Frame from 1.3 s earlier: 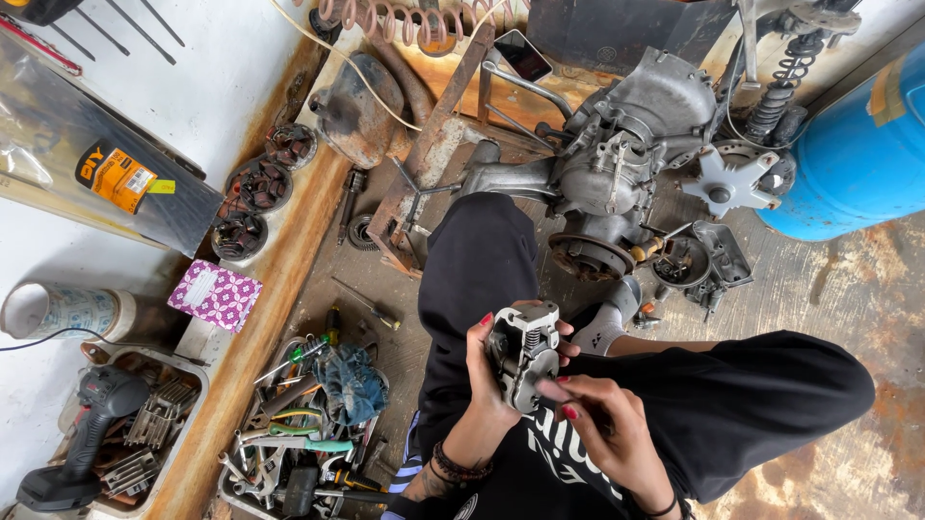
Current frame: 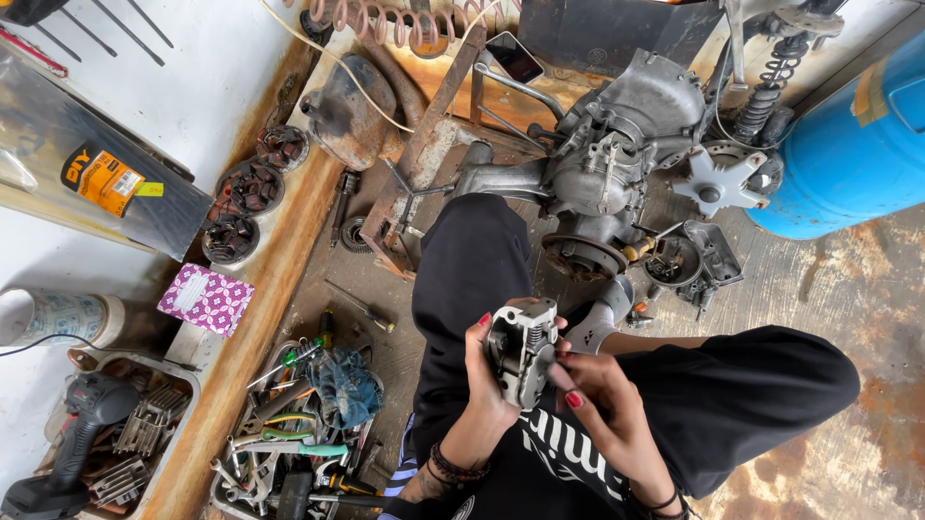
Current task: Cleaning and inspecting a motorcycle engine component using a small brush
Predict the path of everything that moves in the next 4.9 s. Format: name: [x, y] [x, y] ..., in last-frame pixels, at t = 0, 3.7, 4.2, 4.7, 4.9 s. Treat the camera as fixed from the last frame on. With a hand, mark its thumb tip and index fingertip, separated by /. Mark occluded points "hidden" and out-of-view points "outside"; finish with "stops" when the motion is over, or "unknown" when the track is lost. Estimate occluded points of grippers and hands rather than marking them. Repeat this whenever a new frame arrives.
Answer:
grey metal gear selector housing: [523, 351] hidden hidden [663, 235] [637, 213]
left hand: [492, 313]/[539, 308] [480, 82]/[492, 58] [503, 81]/[508, 52] [597, 57]/[598, 42] [651, 151]/[681, 84]

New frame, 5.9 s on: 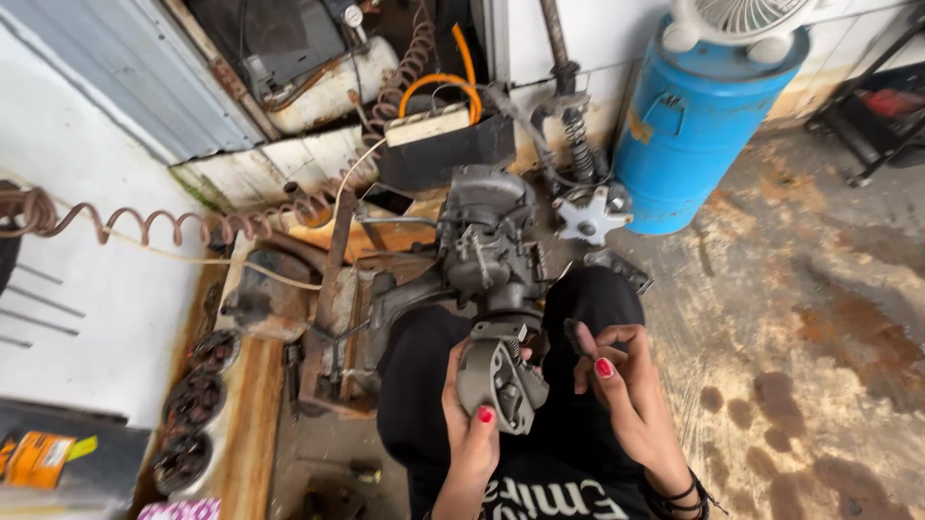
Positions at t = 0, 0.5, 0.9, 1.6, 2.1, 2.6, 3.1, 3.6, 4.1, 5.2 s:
grey metal gear selector housing: [500, 380] [460, 410] [444, 404] [484, 350] [487, 362] [464, 363] [471, 362] [465, 357] [454, 361] [466, 365]
pink toothbrush: [588, 345] [532, 400] [513, 402] [573, 370] [538, 388] [524, 401] [531, 403] [523, 393] [515, 406] [516, 402]
left hand: [489, 403]/[491, 336] [478, 460]/[450, 363] [478, 446]/[443, 359] [453, 343]/[485, 315] [450, 359]/[489, 331] [455, 373]/[467, 331] [471, 372]/[475, 329] [458, 366]/[468, 325] [438, 367]/[456, 329] [464, 371]/[472, 333]
right hand: [601, 357]/[597, 351] [546, 419]/[549, 405] [532, 420]/[529, 408] [584, 376]/[584, 371] [553, 398]/[551, 392] [537, 404]/[532, 402] [542, 407]/[539, 403] [534, 402]/[530, 398] [531, 415]/[530, 411] [519, 411]/[517, 401]

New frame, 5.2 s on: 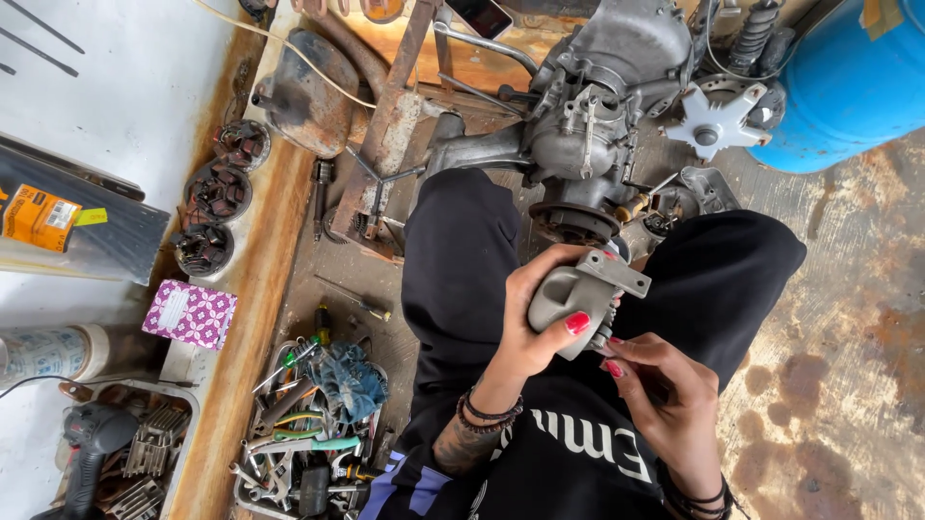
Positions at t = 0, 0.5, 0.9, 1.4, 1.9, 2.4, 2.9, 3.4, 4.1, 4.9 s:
grey metal gear selector housing: [581, 300] [574, 317] [593, 363] [593, 404] [610, 492] outside outside outside outside outside
pink toothbrush: [610, 351] [598, 365] [626, 396] [639, 413] [662, 472] outside outside outside outside outside
left hand: [585, 314]/[596, 257] [576, 332]/[591, 269] [593, 381]/[615, 306] [590, 432]/[613, 333] outside/[621, 414] outside outside outside outside outside
right hand: [610, 363]/[612, 351] [605, 380]/[597, 356] [642, 405]/[632, 378] [657, 436]/[657, 411] [678, 504]/[680, 471] outside outside outside outside outside

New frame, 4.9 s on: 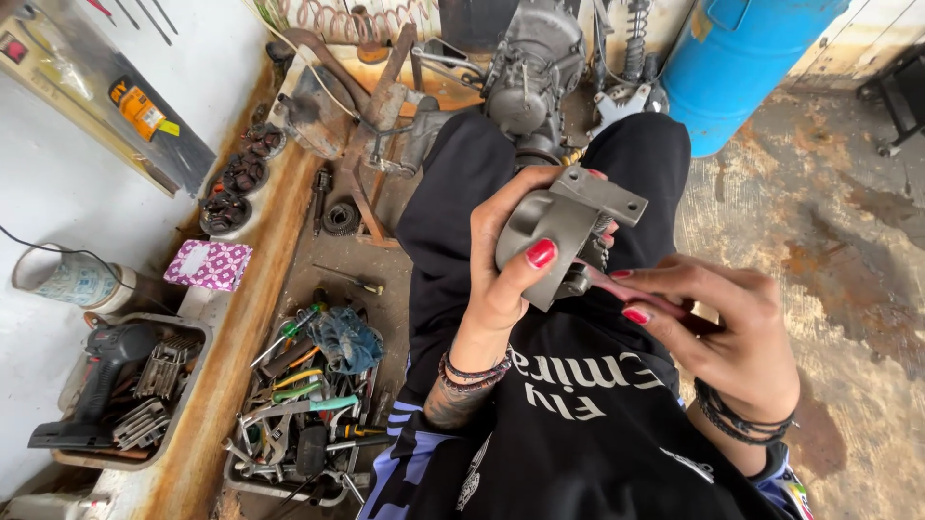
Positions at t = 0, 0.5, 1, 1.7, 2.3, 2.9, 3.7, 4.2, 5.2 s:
grey metal gear selector housing: [561, 237] [553, 254] [545, 245] [548, 253] [541, 290] [531, 270] [482, 47] [491, 92] [504, 92]
pink toothbrush: [636, 298] [620, 308] [616, 285] [632, 291] [629, 319] [626, 309] [524, 98] [531, 120] [537, 130]
left hand: [553, 244]/[577, 181] [540, 263]/[565, 193] [534, 243]/[542, 171] [545, 266]/[552, 184] [536, 299]/[536, 203] [514, 281]/[539, 193] [474, 32]/[491, 33] [496, 88]/[481, 78] [500, 91]/[485, 79]
right hand: [630, 309]/[624, 284] [616, 326]/[615, 304] [636, 312]/[616, 278] [665, 324]/[637, 289] [669, 350]/[638, 311] [682, 346]/[654, 306] [541, 107]/[531, 99] [547, 132]/[541, 122] [551, 139]/[547, 130]

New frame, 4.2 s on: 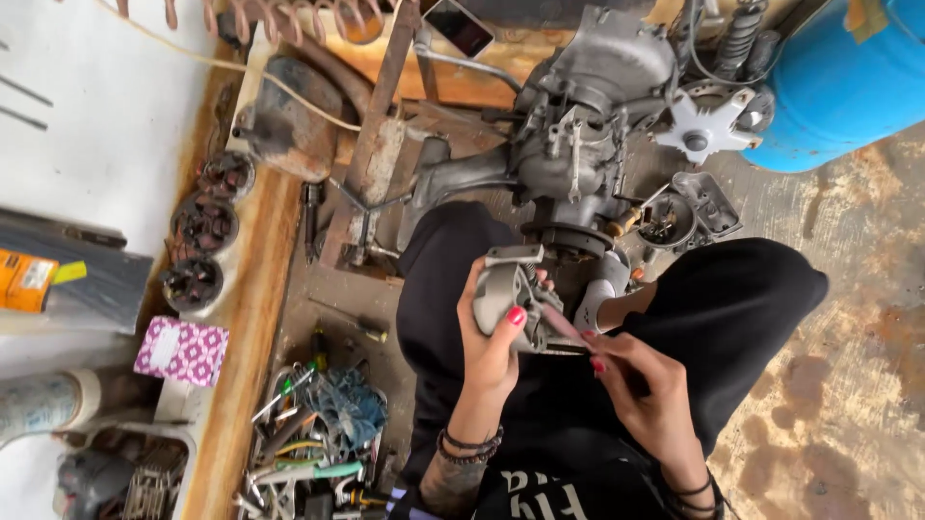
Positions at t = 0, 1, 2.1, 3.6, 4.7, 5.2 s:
grey metal gear selector housing: [515, 299] [534, 340] [533, 361] [557, 423] [568, 358] [570, 354]
pink toothbrush: [572, 334] [580, 407] [573, 409] [633, 377] [649, 350] [651, 355]
left hand: [524, 305]/[502, 257] [528, 362]/[506, 291] [542, 385]/[525, 308] [537, 460]/[573, 366] [531, 351]/[574, 313] [524, 333]/[570, 294]
right hand: [594, 362]/[587, 348] [600, 432]/[595, 413] [583, 428]/[582, 409] [623, 461]/[579, 388] [581, 419]/[599, 347] [567, 420]/[601, 351]

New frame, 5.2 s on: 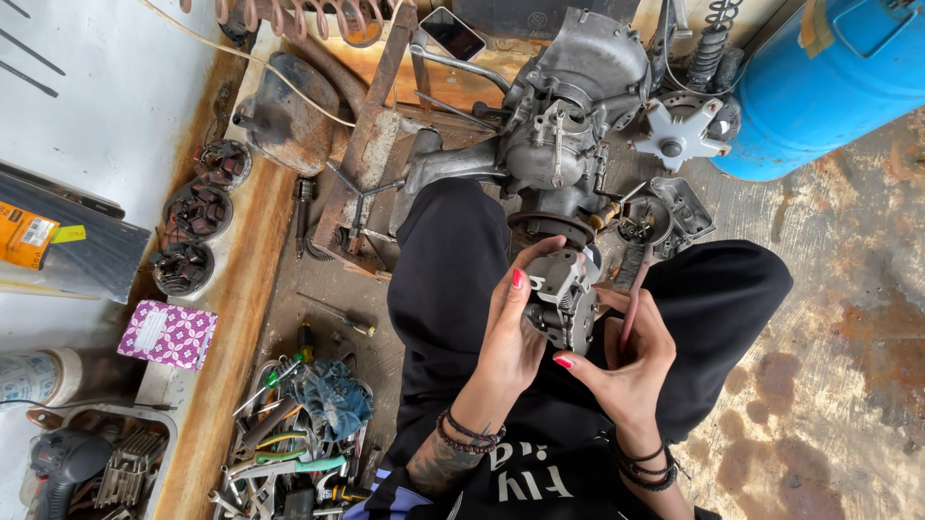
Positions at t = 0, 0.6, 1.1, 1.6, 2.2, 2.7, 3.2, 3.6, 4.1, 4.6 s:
grey metal gear selector housing: [561, 298] [530, 311] [535, 322] [531, 318] [510, 320] [513, 326] [514, 325] [515, 324] [517, 313] [566, 130]
pink toothbrush: [634, 296] [591, 340] [612, 345] [591, 353] [581, 350] [586, 355] [586, 356] [583, 355] [578, 345] [741, 57]
left hand: [519, 273]/[561, 245] [489, 264]/[530, 258] [497, 276]/[536, 269] [491, 275]/[530, 266] [459, 282]/[505, 272] [459, 295]/[506, 280] [462, 297]/[508, 280] [461, 294]/[508, 278] [466, 274]/[514, 268] [537, 91]/[584, 88]
right hand: [559, 356]/[589, 300] [609, 360]/[598, 349] [621, 365]/[613, 361] [607, 371]/[601, 367] [595, 364]/[602, 357] [599, 367]/[603, 362] [599, 367]/[603, 363] [600, 367]/[599, 366] [593, 346]/[585, 336] [743, 76]/[745, 76]

